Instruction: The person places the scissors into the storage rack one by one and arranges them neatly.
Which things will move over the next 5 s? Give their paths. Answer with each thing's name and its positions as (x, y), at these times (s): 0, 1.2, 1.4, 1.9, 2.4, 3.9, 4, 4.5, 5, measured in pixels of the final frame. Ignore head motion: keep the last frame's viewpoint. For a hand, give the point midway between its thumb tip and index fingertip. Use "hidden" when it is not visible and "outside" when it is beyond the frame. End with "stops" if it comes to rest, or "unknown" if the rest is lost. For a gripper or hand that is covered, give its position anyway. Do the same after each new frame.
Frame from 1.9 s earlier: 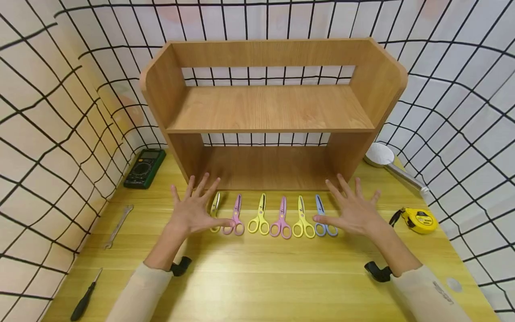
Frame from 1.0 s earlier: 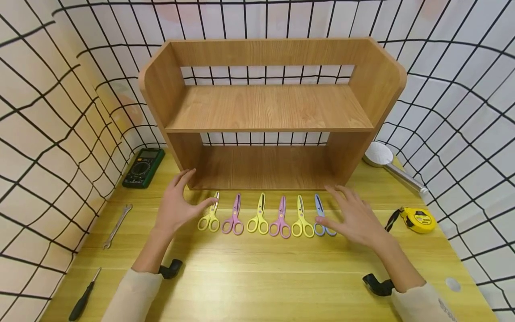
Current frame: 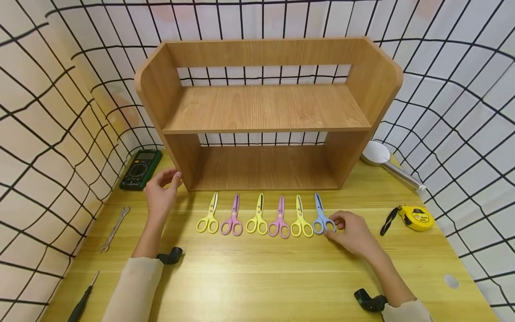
blue scissors: (322, 217) (238, 116) (219, 106) (195, 107) stops
yellow scissors: (301, 219) (301, 219) (301, 219) (301, 219) (301, 219) (301, 219) (301, 218) (305, 219) (296, 169)
right hand: (330, 226) (249, 125) (227, 112) (200, 113) (208, 115) (309, 226) (309, 228) (315, 225) (310, 180)

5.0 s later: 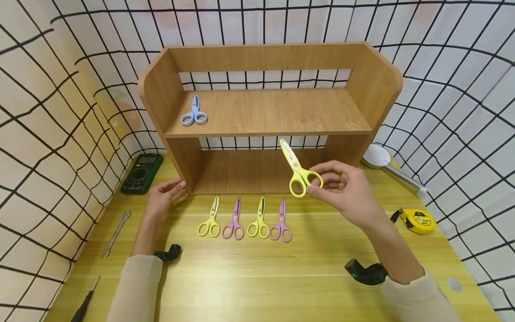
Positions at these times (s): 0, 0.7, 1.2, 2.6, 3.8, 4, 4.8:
yellow scissors: (299, 172) (235, 106) (221, 110) stops
pink scissors: (282, 224) (282, 224) (282, 224) (282, 224) (290, 220) (294, 214) (270, 112)
right hand: (311, 183) (243, 111) (228, 118) (292, 211) (298, 227) (304, 220) (279, 123)

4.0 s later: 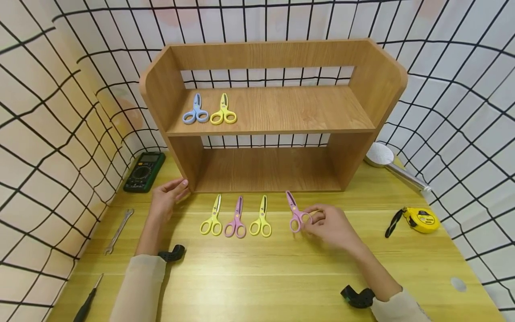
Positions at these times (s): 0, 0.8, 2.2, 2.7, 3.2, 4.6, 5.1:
pink scissors: (296, 213) (272, 110) (253, 110) stops
yellow scissors: (262, 219) (262, 219) (262, 219) (262, 219) (262, 219) (287, 167) (290, 101)
right hand: (306, 219) (281, 121) (283, 143) (281, 200) (269, 226) (300, 179) (300, 109)

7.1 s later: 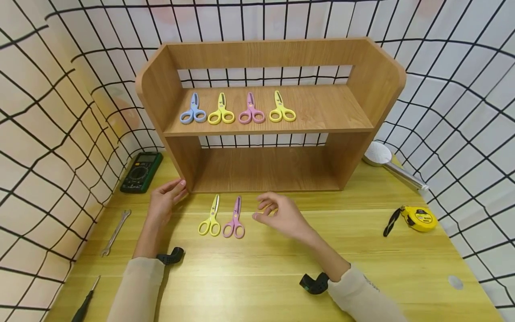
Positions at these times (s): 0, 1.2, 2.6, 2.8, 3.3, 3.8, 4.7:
pink scissors: (236, 220) (238, 219) (313, 105) (311, 103) (310, 107) stops
right hand: (258, 208) (245, 229) (323, 110) (319, 109) (316, 114) (320, 116) (244, 207)

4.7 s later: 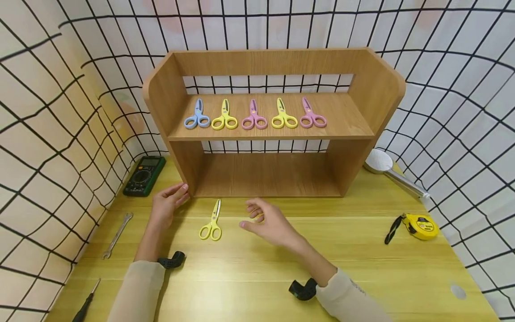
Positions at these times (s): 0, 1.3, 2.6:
yellow scissors: (213, 224) (222, 220) (339, 106)
right hand: (246, 211) (229, 225) (348, 112)

